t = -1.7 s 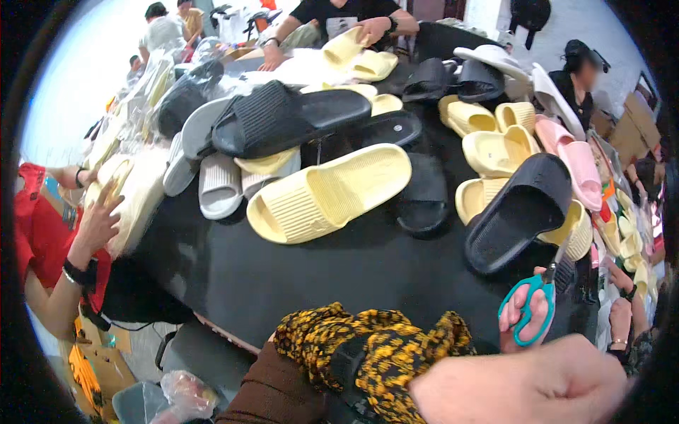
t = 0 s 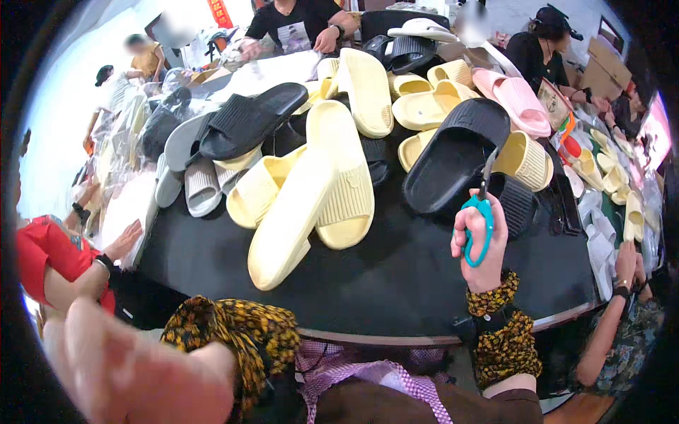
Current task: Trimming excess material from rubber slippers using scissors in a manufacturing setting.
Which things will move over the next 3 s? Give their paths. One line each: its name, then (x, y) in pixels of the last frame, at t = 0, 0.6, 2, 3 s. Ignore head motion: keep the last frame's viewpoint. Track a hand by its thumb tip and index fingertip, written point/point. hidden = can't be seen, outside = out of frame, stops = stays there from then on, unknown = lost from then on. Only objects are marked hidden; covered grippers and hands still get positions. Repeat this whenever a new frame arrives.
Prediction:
teal-handled scissors: (478, 212) (454, 208) (391, 240) (403, 215)
pale yellow slipper: (292, 219) (300, 213) (266, 229) (276, 246)
pale yellow slipper: (342, 175) (342, 175) (343, 228) (320, 194)
right hand: (470, 209)/(472, 193) (441, 206)/(442, 184) (381, 249)/(380, 221) (395, 221)/(396, 196)

